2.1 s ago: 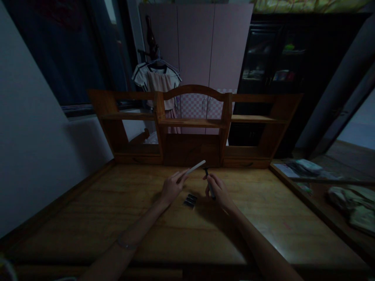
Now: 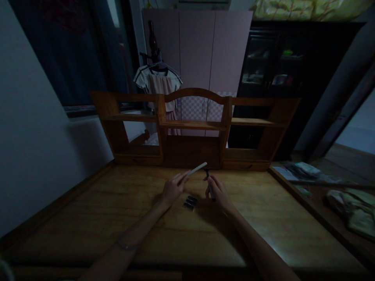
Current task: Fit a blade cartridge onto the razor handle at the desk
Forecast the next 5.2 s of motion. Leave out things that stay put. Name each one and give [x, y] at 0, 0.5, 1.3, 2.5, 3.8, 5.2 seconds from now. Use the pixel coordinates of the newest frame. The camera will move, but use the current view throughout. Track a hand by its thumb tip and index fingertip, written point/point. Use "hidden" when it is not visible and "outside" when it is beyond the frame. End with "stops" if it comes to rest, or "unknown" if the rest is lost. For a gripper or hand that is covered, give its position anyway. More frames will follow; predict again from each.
left hand: [188, 179]/[191, 171] [187, 179]/[190, 174] [189, 180]/[187, 183] [190, 181]/[190, 185] [192, 182]/[190, 187] [189, 181]/[188, 183]
right hand: [212, 178]/[206, 181] [211, 179]/[206, 181] [206, 183]/[209, 183] [206, 185]/[207, 184] [209, 182]/[206, 183] [210, 183]/[208, 181]

